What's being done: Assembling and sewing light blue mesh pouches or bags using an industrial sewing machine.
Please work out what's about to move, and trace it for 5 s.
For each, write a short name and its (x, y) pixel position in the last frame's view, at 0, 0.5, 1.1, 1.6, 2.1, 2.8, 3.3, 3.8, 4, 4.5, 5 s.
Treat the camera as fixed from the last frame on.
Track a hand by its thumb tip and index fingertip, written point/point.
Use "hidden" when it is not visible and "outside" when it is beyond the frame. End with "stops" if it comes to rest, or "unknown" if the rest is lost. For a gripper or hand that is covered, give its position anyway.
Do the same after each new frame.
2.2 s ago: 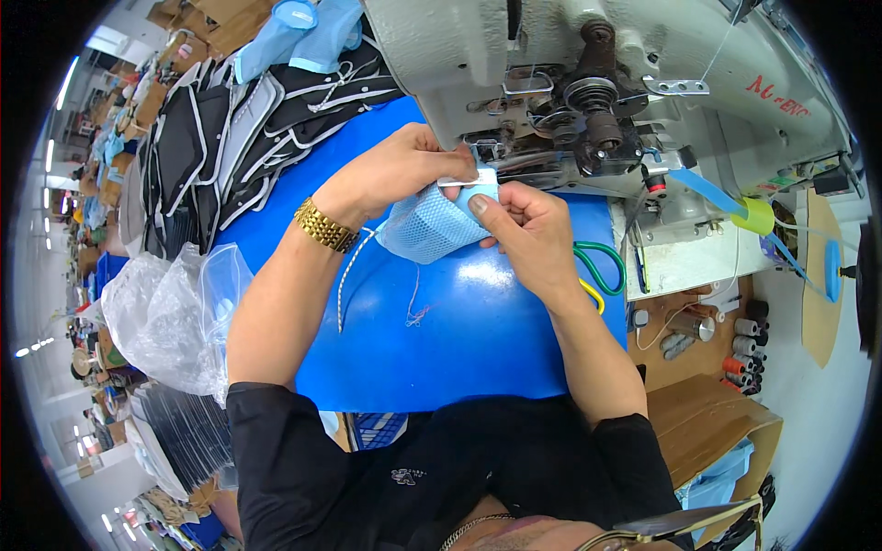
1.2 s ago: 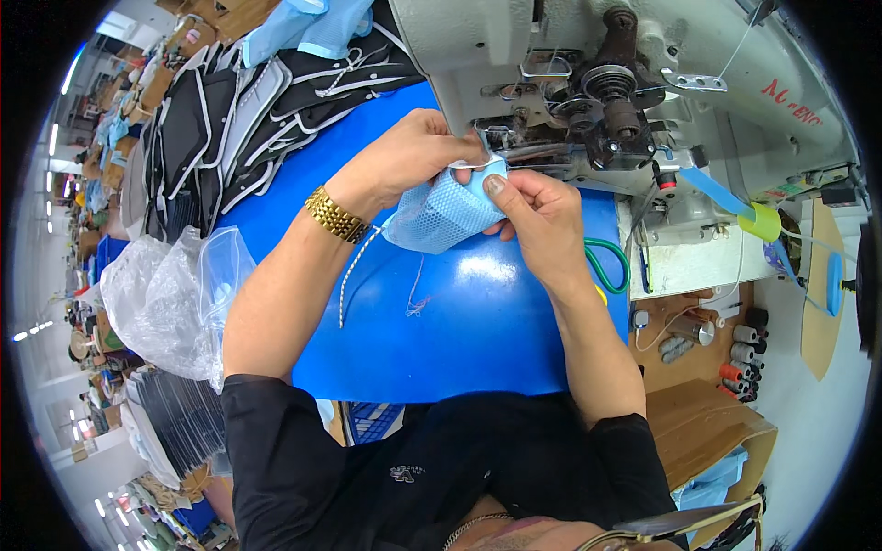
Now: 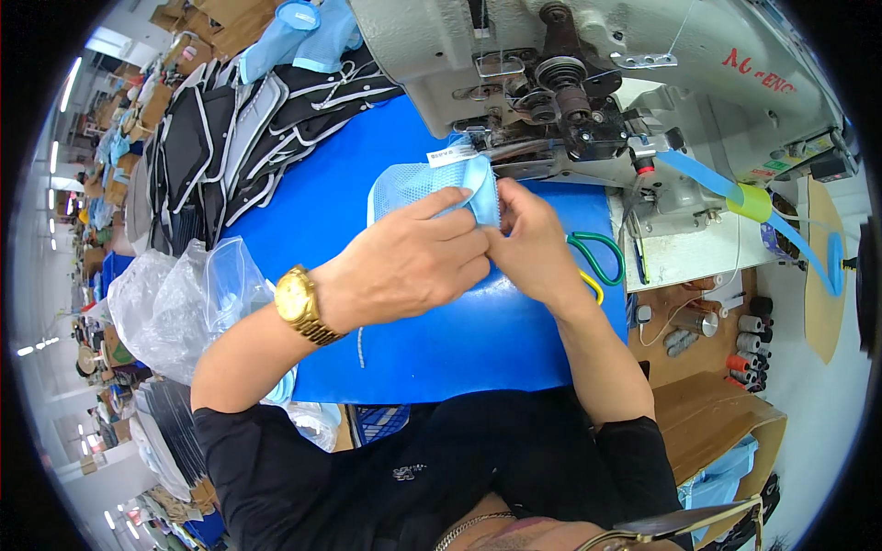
light blue mesh drawstring pouch: (433, 196) (460, 187) (461, 197) (463, 196) (462, 194) (459, 185) (456, 174) (449, 168) (452, 167) stops
left hand: (456, 271)/(450, 266) (469, 207)/(459, 198) (449, 196)/(470, 172) (459, 190)/(475, 165) (450, 187)/(469, 163) (458, 185)/(472, 165) (451, 195)/(468, 174) (454, 190)/(471, 170) (454, 188)/(469, 168) (448, 189)/(465, 170) (447, 183)/(462, 166)
right hand: (478, 226)/(479, 205) (479, 230)/(479, 217) (481, 211)/(478, 199) (486, 195)/(486, 188) (486, 191)/(487, 188) (486, 184)/(495, 191) (488, 197)/(494, 195) (487, 192)/(498, 202) stops

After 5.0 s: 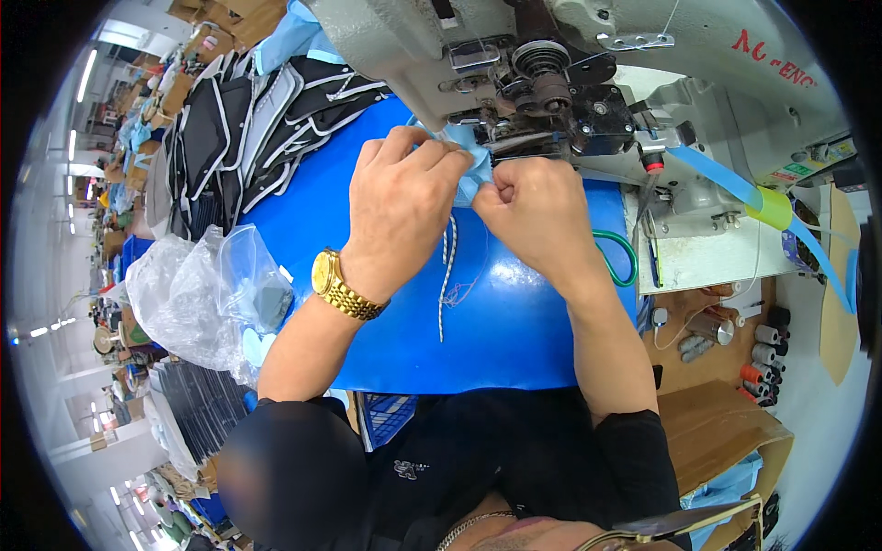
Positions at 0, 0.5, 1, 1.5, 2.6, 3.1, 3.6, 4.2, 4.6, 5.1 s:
light blue mesh drawstring pouch: (460, 160) (462, 163) (462, 166) (464, 167) (463, 168) (462, 166) (450, 174) (456, 158) stops
left hand: (449, 176)/(465, 159) (451, 179)/(467, 161) (451, 182)/(468, 167) (454, 184)/(471, 166) (463, 187)/(479, 167) (460, 181)/(474, 167) (447, 180)/(466, 162) (462, 177)/(473, 159) (454, 191)/(462, 183) (454, 198)/(470, 170)
right hand: (488, 189)/(502, 201) (479, 185)/(502, 204) (486, 180)/(502, 195) (489, 188)/(492, 190) (491, 180)/(480, 182) (489, 180)/(488, 184) (482, 178)/(501, 198) (497, 185)/(502, 189) (489, 192)/(497, 188) (491, 205)/(490, 195)

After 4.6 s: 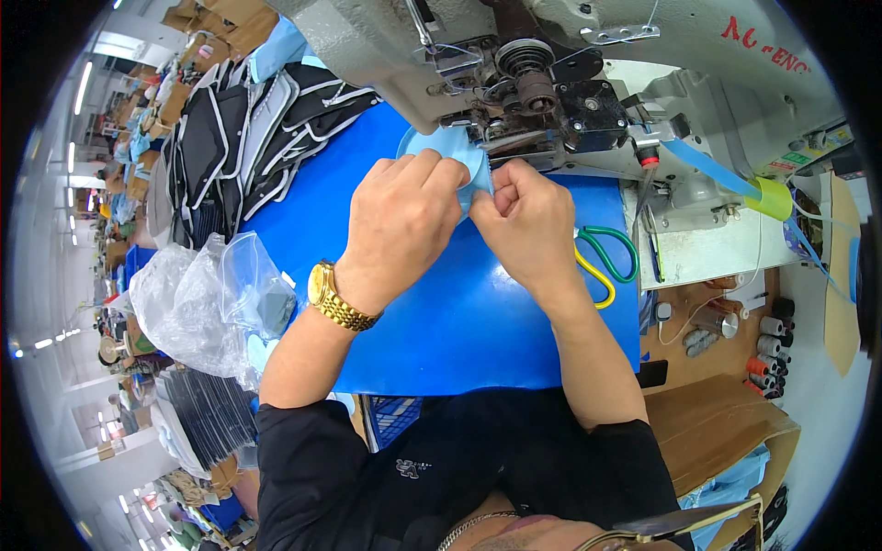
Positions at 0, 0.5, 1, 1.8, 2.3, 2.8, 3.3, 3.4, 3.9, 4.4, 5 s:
left hand: (451, 193)/(457, 185) (450, 200)/(465, 172) (446, 192)/(460, 163) (457, 183)/(469, 166) (464, 190)/(475, 174) (458, 187)/(465, 175) (460, 190)/(470, 178) (463, 188)/(472, 176) (473, 176)/(474, 163) (447, 198)/(449, 177) (457, 195)/(453, 178)
right hand: (486, 193)/(494, 188) (488, 206)/(486, 195) (478, 200)/(487, 200) (492, 179)/(497, 179) (491, 185)/(499, 186) (488, 183)/(501, 195) (487, 185)/(483, 188) (488, 180)/(481, 183) (493, 169)/(487, 179) (482, 207)/(482, 179) (476, 223)/(476, 181)

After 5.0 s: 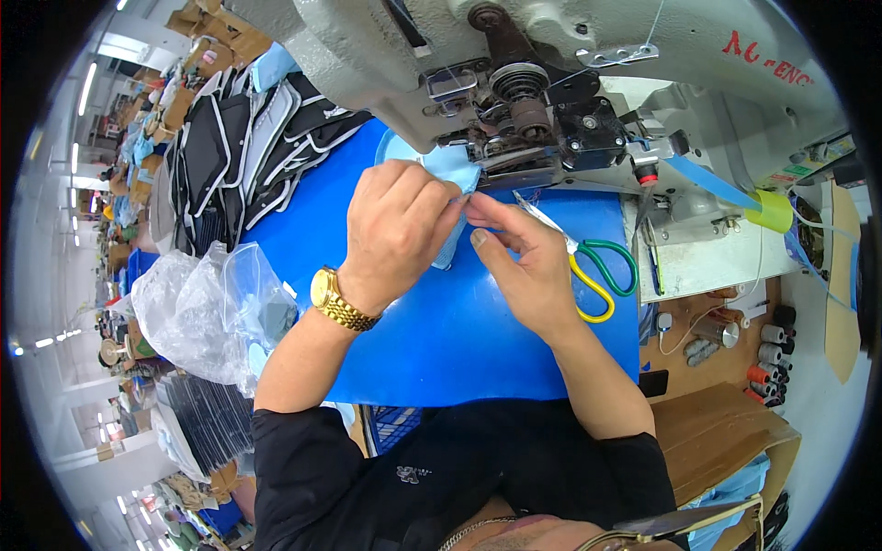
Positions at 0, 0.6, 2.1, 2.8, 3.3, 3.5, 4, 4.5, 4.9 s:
light blue mesh drawstring pouch: (438, 185) (442, 186) (438, 181) (431, 179) (448, 198) (441, 179) (431, 167) stops
left hand: (455, 211)/(451, 194) (453, 204)/(459, 178) (454, 213)/(468, 190) (474, 197)/(475, 178) (449, 180)/(442, 169) (451, 204)/(460, 182) (462, 207)/(470, 189) (452, 206)/(448, 186) (458, 214)/(465, 199)
right hand: (474, 239)/(475, 196) (478, 232)/(478, 188) (466, 245)/(466, 185) (468, 250)/(460, 190) (432, 252)/(454, 185) (429, 245)/(442, 181) (569, 216)/(562, 202) (631, 181)/(620, 186) (483, 192)/(472, 195)

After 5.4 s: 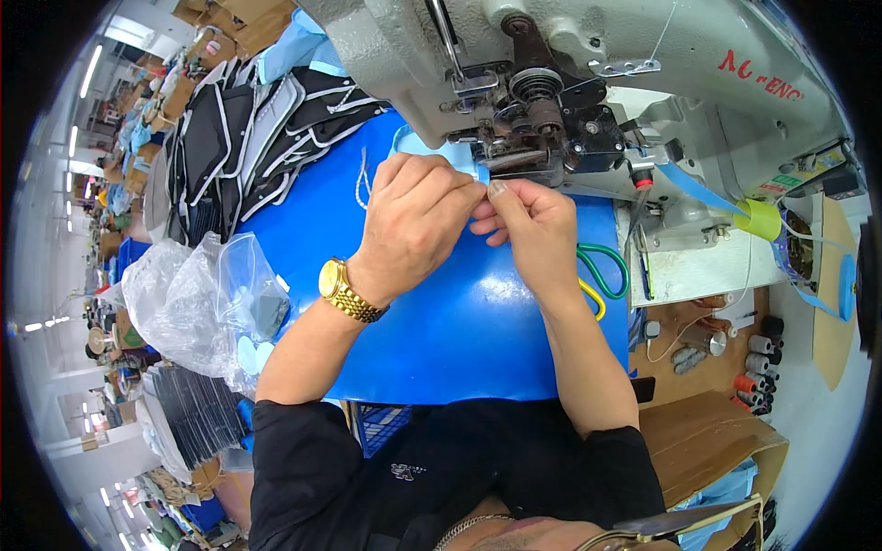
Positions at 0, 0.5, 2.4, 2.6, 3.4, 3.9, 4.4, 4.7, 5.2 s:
light blue mesh drawstring pouch: (438, 163) (447, 178) (416, 156) (413, 159) (393, 181) (387, 160) (420, 259) (421, 311) (431, 382)
left hand: (468, 208)/(479, 194) (453, 201)/(457, 187) (480, 191)/(482, 182) (477, 191)/(478, 182) (459, 201)/(461, 191) (445, 185)/(457, 163) (445, 323)/(452, 317) (447, 379)/(446, 372) (442, 376)/(439, 364)
right hand: (491, 186)/(477, 197) (492, 212)/(481, 186) unknown

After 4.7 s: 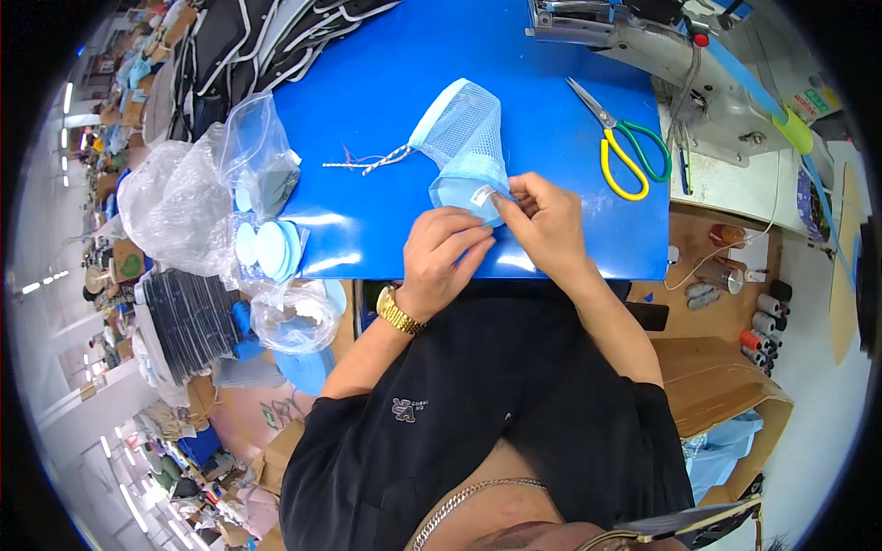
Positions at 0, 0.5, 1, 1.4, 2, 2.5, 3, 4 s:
light blue mesh drawstring pouch: (463, 149) (473, 222) (454, 223) (345, 154) hidden outside stops
left hand: (481, 240)/(483, 226) (478, 230)/(477, 213) (442, 202)/(439, 190) (338, 116)/(337, 107) outside (502, 111)/(498, 110) (544, 23)/(531, 4) (557, 21)/(538, 15)
right hand: (495, 207)/(505, 191) (502, 230)/(504, 211) (506, 209)/(508, 206) (517, 201)/(517, 204) (535, 199)/(535, 196) (530, 198)/(532, 196) (529, 198)/(530, 195) (713, 62)/(723, 43)

